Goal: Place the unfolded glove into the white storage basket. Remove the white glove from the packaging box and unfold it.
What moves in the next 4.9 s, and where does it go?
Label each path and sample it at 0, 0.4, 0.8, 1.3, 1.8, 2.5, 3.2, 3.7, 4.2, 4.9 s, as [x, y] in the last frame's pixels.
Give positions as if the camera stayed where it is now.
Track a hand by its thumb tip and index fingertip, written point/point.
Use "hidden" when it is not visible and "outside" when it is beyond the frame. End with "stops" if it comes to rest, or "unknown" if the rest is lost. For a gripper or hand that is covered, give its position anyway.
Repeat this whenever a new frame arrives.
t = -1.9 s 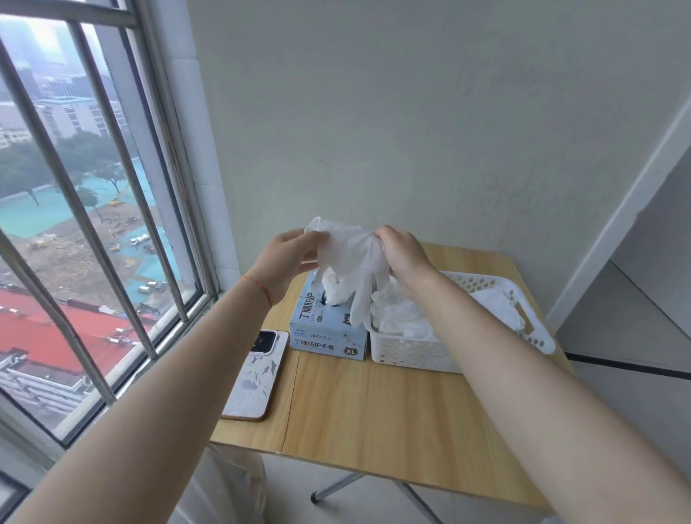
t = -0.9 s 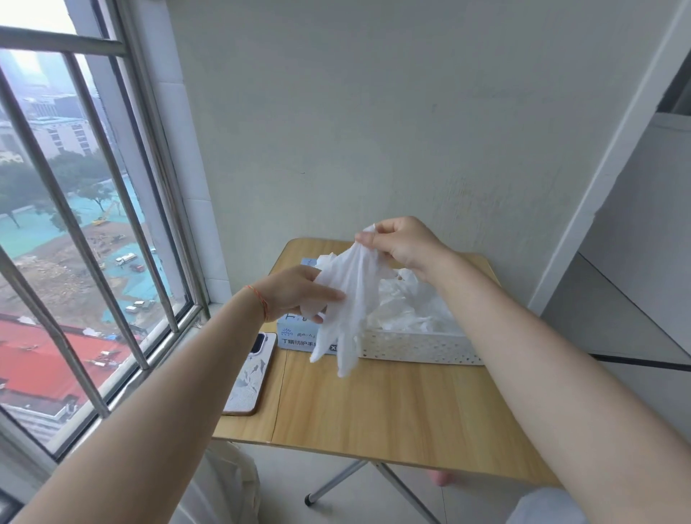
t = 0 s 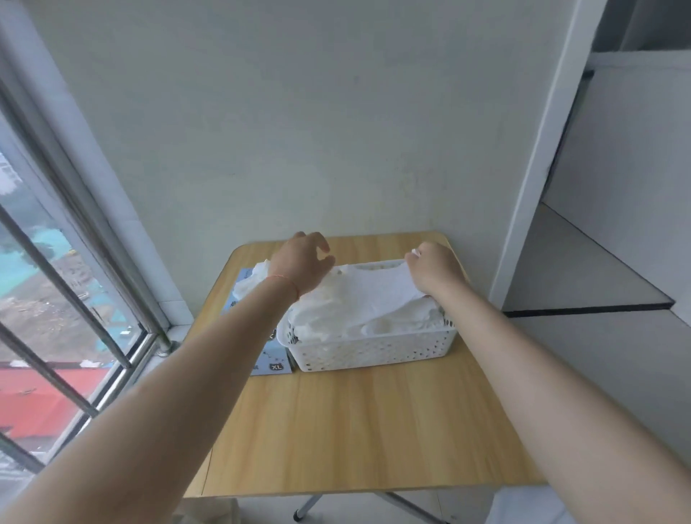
white disposable glove: [356, 297] [382, 304] [363, 305] [363, 305] [363, 305] [363, 305] [363, 305] [363, 305] [363, 305] hidden
white disposable glove: [250, 281] [250, 281] [250, 281] [250, 281] [257, 281] [232, 286] [224, 311] [234, 325] [243, 353] [320, 292]
left hand: [330, 259]/[327, 257] [375, 317]/[368, 285] [381, 322]/[359, 289] [351, 324]/[348, 292] [255, 292]/[247, 290] [234, 274]/[224, 258] [246, 260]/[243, 248] [245, 283]/[238, 303] [243, 333]/[251, 329] [308, 267]/[308, 274]
right hand: [414, 251]/[416, 264] [433, 282]/[424, 259] [388, 273]/[392, 260] [379, 269]/[390, 259] [283, 273]/[279, 271] [257, 243]/[257, 243] [242, 242]/[254, 249] [250, 261]/[270, 257] [266, 218]/[275, 228] [375, 256]/[375, 260]

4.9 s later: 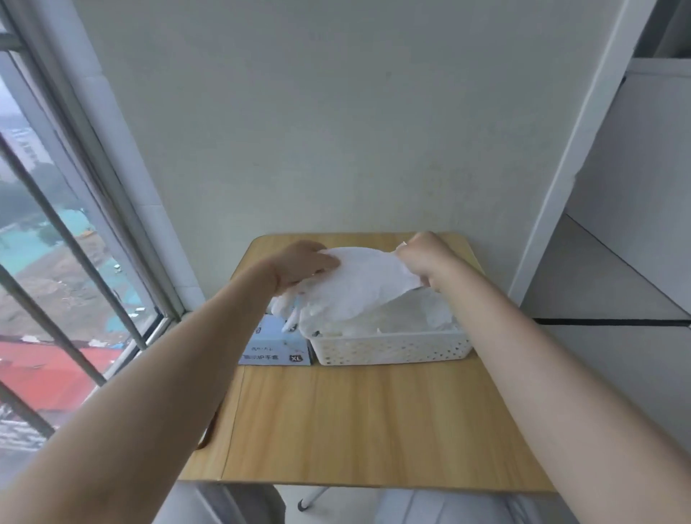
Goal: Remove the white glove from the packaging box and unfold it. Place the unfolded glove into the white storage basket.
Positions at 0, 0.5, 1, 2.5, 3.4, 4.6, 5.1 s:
white disposable glove: [351, 286] [399, 295] [429, 297] [371, 286] [371, 286] hidden hidden
white disposable glove: hidden hidden [288, 281] [278, 281] [295, 247] [357, 284] [412, 291]
left hand: [334, 262]/[333, 268] [350, 284]/[361, 270] [404, 321]/[388, 280] [270, 272]/[267, 264] [286, 208]/[284, 212] [338, 267]/[325, 264] [413, 305]/[401, 272]
right hand: [401, 254]/[401, 258] [449, 274]/[447, 261] [449, 278]/[444, 259] [297, 259]/[289, 265] [289, 198]/[300, 211] [409, 244]/[411, 256] [453, 264]/[449, 261]

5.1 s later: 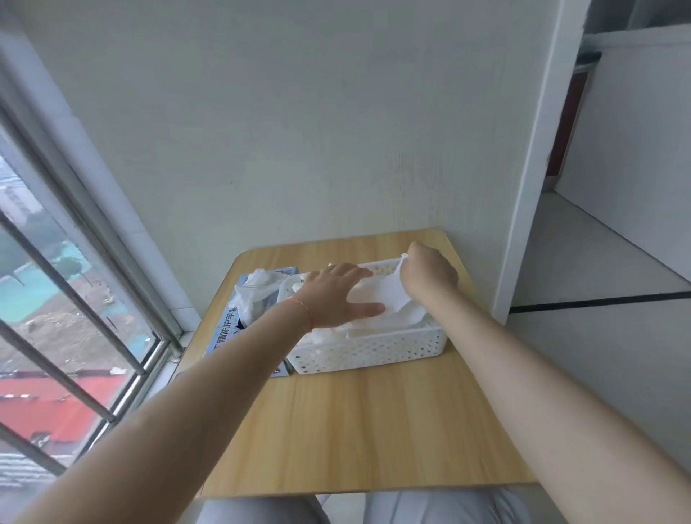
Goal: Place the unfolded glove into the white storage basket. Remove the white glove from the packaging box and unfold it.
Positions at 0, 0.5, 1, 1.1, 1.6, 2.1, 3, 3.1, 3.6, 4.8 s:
white disposable glove: [378, 293] [343, 308] [343, 308] [343, 308] [343, 308] [343, 308] [343, 308] [343, 308] hidden hidden
white disposable glove: [257, 292] [257, 292] [257, 292] [257, 292] [225, 294] [183, 287] [201, 295] [210, 298] [266, 312] [364, 296]
left hand: [379, 306]/[369, 274] [361, 289]/[357, 276] [279, 262]/[284, 265] [251, 274]/[252, 271] [244, 293]/[240, 297] [226, 258]/[231, 263] [236, 280]/[245, 281] [238, 283]/[245, 286] [269, 287]/[277, 291] [371, 307]/[355, 270]
right hand: [420, 262]/[416, 258] [392, 267]/[388, 253] [345, 252]/[349, 256] [317, 257]/[317, 261] [267, 290]/[268, 287] [233, 249]/[242, 249] [248, 230]/[259, 230] [249, 231]/[266, 230] [325, 247]/[319, 249] [392, 267]/[384, 255]

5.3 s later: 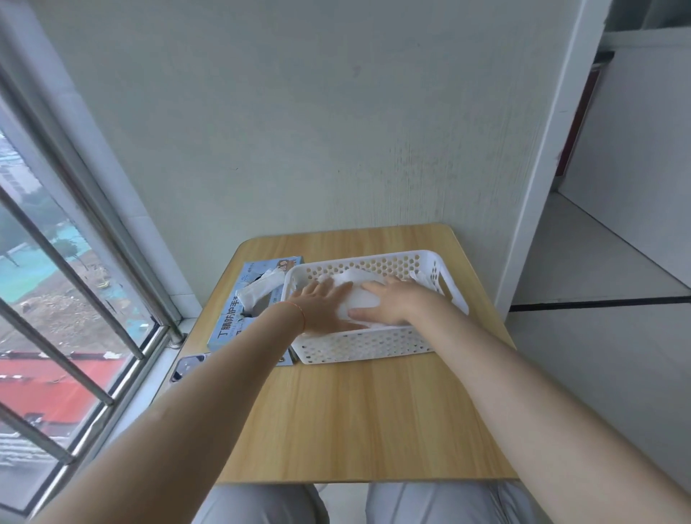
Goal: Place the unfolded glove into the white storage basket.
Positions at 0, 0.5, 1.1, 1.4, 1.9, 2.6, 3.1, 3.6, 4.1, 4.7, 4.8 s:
white disposable glove: [260, 290] [256, 287] [250, 285] [247, 291] [256, 262] [284, 285] [354, 294] [380, 295] [392, 292] stops
white disposable glove: hidden hidden hidden hidden hidden hidden hidden [253, 286] [253, 286] [248, 303] [239, 295]
left hand: [361, 325]/[347, 280] [293, 266]/[292, 267] [231, 275]/[233, 277] [236, 264]/[230, 259] [234, 263]/[228, 283] [253, 285]/[275, 289] [312, 254]/[311, 245] [375, 317]/[365, 280] [263, 288]/[239, 271] [263, 328]/[231, 278] [262, 328]/[230, 279]
right hand: [348, 312]/[365, 280] [316, 254]/[318, 258] [264, 279]/[256, 267] [237, 260]/[246, 256] [255, 208]/[259, 221] [300, 216]/[307, 219] [404, 258]/[402, 260] [418, 275]/[417, 257] [296, 261]/[292, 266] [256, 292]/[248, 296] [246, 274]/[246, 280]

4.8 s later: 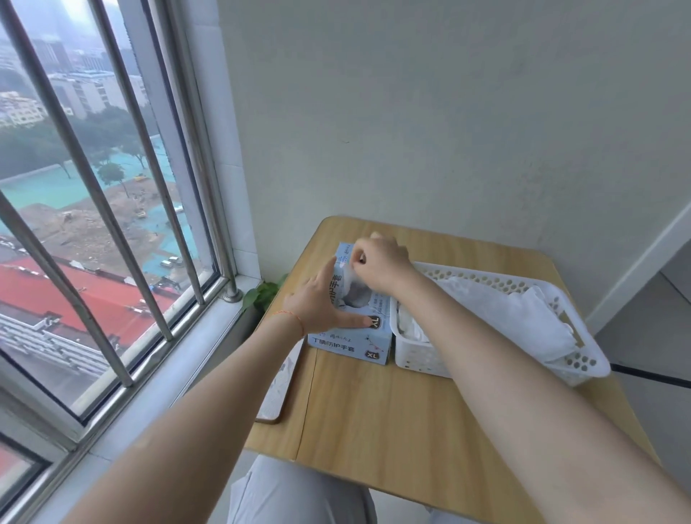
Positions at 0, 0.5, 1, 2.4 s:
white disposable glove: [351, 278] [372, 247] [408, 252] [498, 321]
left hand: [376, 321]/[335, 257] [348, 245]/[350, 251] [400, 268]/[382, 277] [485, 345]/[470, 295]
right hand: [355, 257]/[352, 263] [379, 192]/[388, 201] [425, 190]/[440, 196] [553, 317]/[543, 303]

